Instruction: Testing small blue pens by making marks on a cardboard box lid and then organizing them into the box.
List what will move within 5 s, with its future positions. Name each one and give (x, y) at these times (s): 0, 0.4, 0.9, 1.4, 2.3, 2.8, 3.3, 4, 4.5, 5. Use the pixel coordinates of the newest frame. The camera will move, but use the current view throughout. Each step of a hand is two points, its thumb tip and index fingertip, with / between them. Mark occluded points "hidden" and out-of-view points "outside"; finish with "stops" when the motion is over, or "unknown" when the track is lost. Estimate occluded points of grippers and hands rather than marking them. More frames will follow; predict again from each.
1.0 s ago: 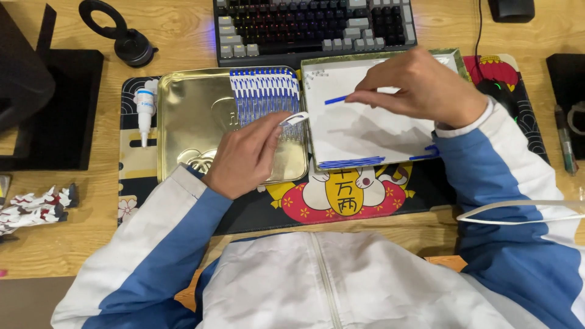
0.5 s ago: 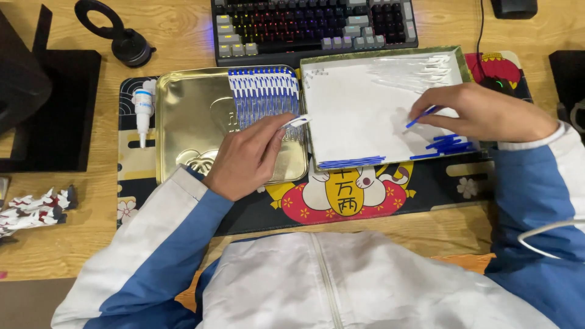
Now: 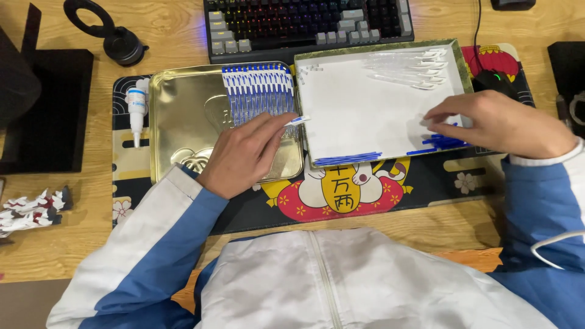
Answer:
clear pen barrel with white clip: (283, 125) (304, 125) (288, 82) (280, 66) (282, 67) (304, 88) (364, 98) (397, 86) (393, 89) (393, 89)
thin blue ink refill: hidden hidden (348, 88) (346, 77) (361, 148) (361, 148) (361, 148) (361, 148) (361, 148) hidden
left hand: (278, 134)/(293, 115) (307, 127)/(323, 122) (281, 89)/(305, 74) (257, 74)/(285, 58) (263, 79)/(287, 59) (293, 95)/(319, 84) (320, 99)/(318, 83) (301, 97)/(300, 86) (227, 95)/(228, 81) (225, 103)/(222, 92)
right hand: (434, 130)/(427, 120) (334, 141)/(331, 128) (351, 97)/(348, 97) (358, 87)/(356, 91) (334, 114)/(321, 82) (332, 90)/(339, 70) (389, 100)/(392, 94) (421, 96)/(433, 86) (380, 111)/(390, 101) (333, 149)/(330, 151)

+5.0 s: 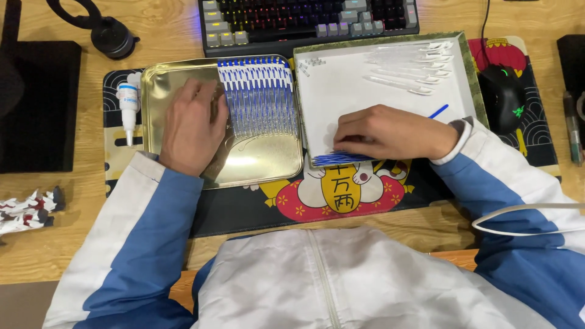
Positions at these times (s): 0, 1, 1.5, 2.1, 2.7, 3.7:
right hand: (334, 148)/(332, 150) (337, 176)/(323, 167) (339, 179)/(316, 169) (341, 173)/(318, 168) (336, 169)/(318, 163) (335, 171)/(320, 167)

